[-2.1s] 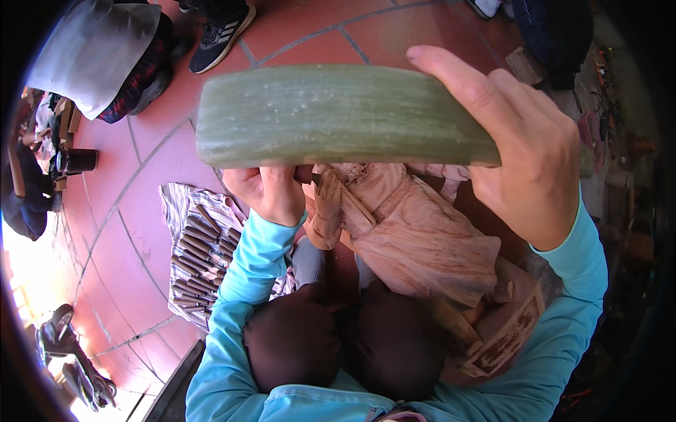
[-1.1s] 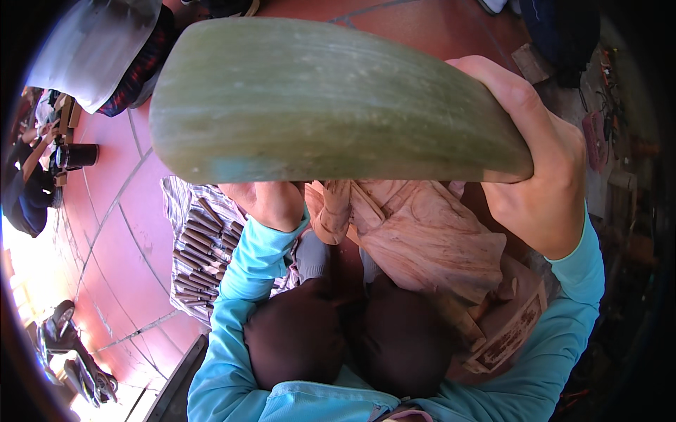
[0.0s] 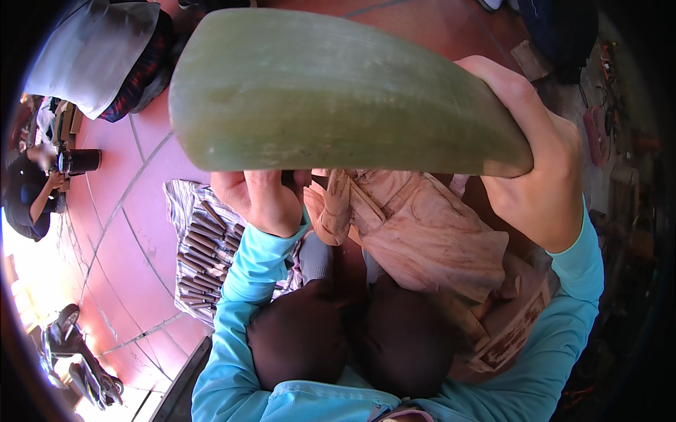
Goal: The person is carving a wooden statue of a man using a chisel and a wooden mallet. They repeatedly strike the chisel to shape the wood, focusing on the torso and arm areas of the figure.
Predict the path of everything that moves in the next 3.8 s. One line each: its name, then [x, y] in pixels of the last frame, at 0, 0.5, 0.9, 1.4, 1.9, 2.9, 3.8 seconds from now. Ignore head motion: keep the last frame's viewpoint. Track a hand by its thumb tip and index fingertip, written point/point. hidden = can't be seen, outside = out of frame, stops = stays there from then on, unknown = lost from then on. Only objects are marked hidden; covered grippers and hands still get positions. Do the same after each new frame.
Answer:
green block mallet: [354, 100] [322, 107] [347, 111] [333, 110] [336, 89] [567, 171] [559, 181]
wooden-handled chisel: [296, 178] [292, 176] [288, 173] [301, 177] [312, 181] [423, 201] [408, 220]
left hand: [256, 140]/[258, 127] [276, 157]/[275, 138] [298, 171]/[288, 146] [258, 156]/[252, 141] [291, 140]/[305, 151] [467, 232]/[474, 196] [455, 246]/[463, 209]
right hand: [479, 123]/[462, 68] [471, 128]/[457, 57] [473, 111]/[446, 50] [480, 124]/[462, 67] [480, 114]/[459, 53] [510, 205]/[521, 194] [520, 204]/[549, 169]

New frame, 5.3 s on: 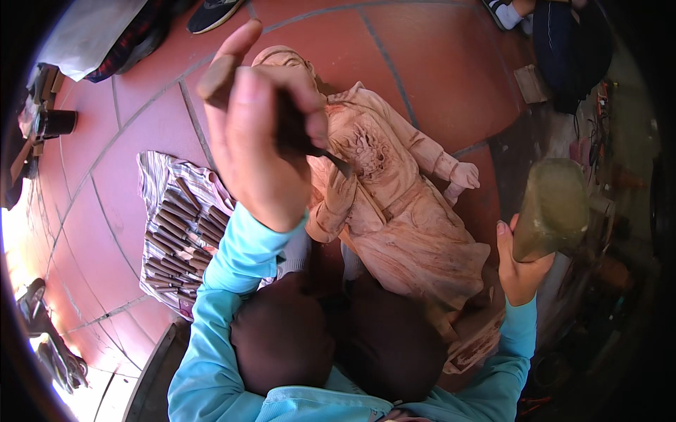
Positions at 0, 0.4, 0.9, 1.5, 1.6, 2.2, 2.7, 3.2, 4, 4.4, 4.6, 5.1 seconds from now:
green block mallet: [549, 213] [519, 212] [440, 190] [418, 107] [411, 76] [435, 104] [412, 119] [403, 111] [373, 122] [389, 93] [394, 111] [416, 101]
wooden-handled chisel: [280, 121] [270, 138] [279, 156] [333, 177] [344, 171] [356, 171] hidden hidden hidden [331, 182] [343, 184] [353, 184]
left hand: [227, 70]/[251, 24] [206, 109]/[255, 69] [253, 125]/[279, 63] [310, 130]/[328, 115] [313, 117]/[336, 106] [349, 110]/[359, 109] [259, 139]/[292, 103] [292, 143]/[269, 110] [284, 144]/[286, 119] [289, 137]/[316, 135] [314, 137]/[336, 123] [336, 140]/[355, 153]
right hand: [506, 225]/[515, 223] [501, 236]/[517, 201] [496, 211]/[509, 170] [538, 151]/[532, 85] [528, 147]/[533, 81] [548, 144]/[542, 86] [521, 160]/[525, 106] [516, 165]/[528, 107] [493, 159]/[507, 92] [498, 136]/[501, 54] [525, 147]/[499, 79] [525, 140]/[537, 76]

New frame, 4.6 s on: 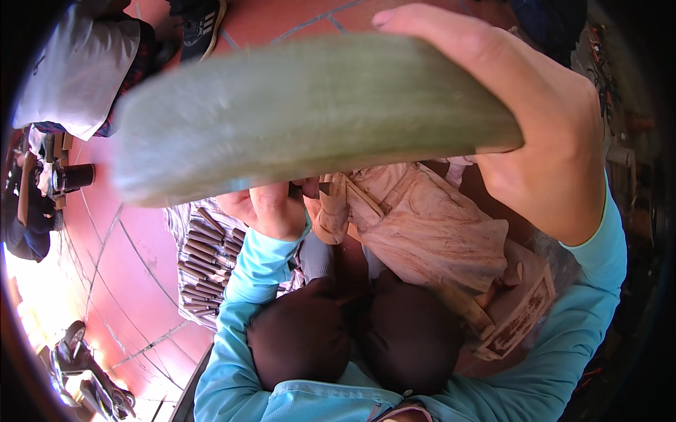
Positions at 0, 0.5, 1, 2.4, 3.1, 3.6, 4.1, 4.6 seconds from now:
green block mallet: [322, 114] [332, 100] [523, 141] [571, 199] [582, 202] [537, 180] [565, 239] [541, 176]
wooden-handled chisel: [299, 187] [314, 185] [433, 239] [412, 204] [420, 200] [414, 191] [434, 214] [420, 188]
left hand: [264, 154]/[284, 138] [290, 151]/[311, 158] [459, 259]/[479, 243] [450, 236]/[437, 167] [458, 235]/[455, 167] [447, 231]/[434, 157] [464, 243]/[474, 196] [454, 220]/[449, 155]
right hand: [475, 106]/[408, 48] [470, 98]/[434, 27] [497, 191]/[511, 150] [512, 207]/[519, 186] [518, 209]/[522, 206] [523, 199]/[530, 189] [522, 221]/[526, 203] [518, 199]/[530, 182]

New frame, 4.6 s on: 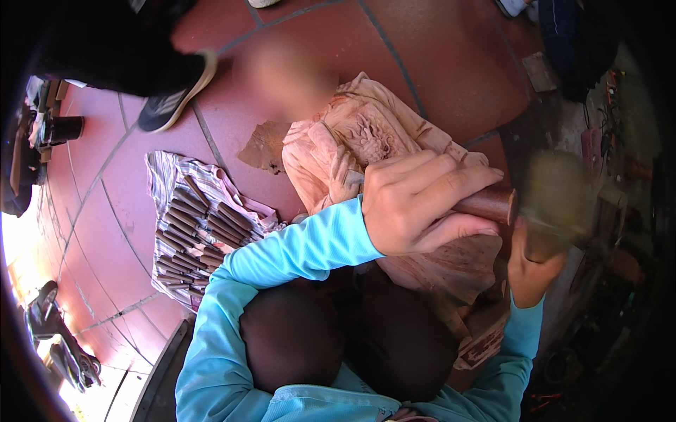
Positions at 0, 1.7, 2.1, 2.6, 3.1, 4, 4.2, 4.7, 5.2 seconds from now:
green block mallet: [553, 206] [534, 230] [551, 219] [561, 212] [532, 190] [538, 207] [520, 224] [530, 213] [576, 212]
wooden-handled chisel: [449, 197] [440, 181] [447, 169] [445, 165] [445, 158] [443, 185] [437, 178] [441, 165] [442, 158]
left hand: [476, 236]/[488, 170] [489, 204]/[492, 167] [492, 190]/[495, 153] [490, 185]/[488, 145] [486, 178]/[485, 134] [493, 212]/[504, 169] [486, 206]/[496, 166] [490, 187]/[492, 147] [494, 178]/[494, 136]
right hand: [527, 222]/[542, 209] [496, 253]/[510, 242] [507, 243]/[529, 220] [520, 229]/[536, 214] [527, 221]/[550, 191] [494, 238]/[513, 221] [484, 250]/[500, 237] [502, 242]/[518, 231] [524, 229]/[550, 207]

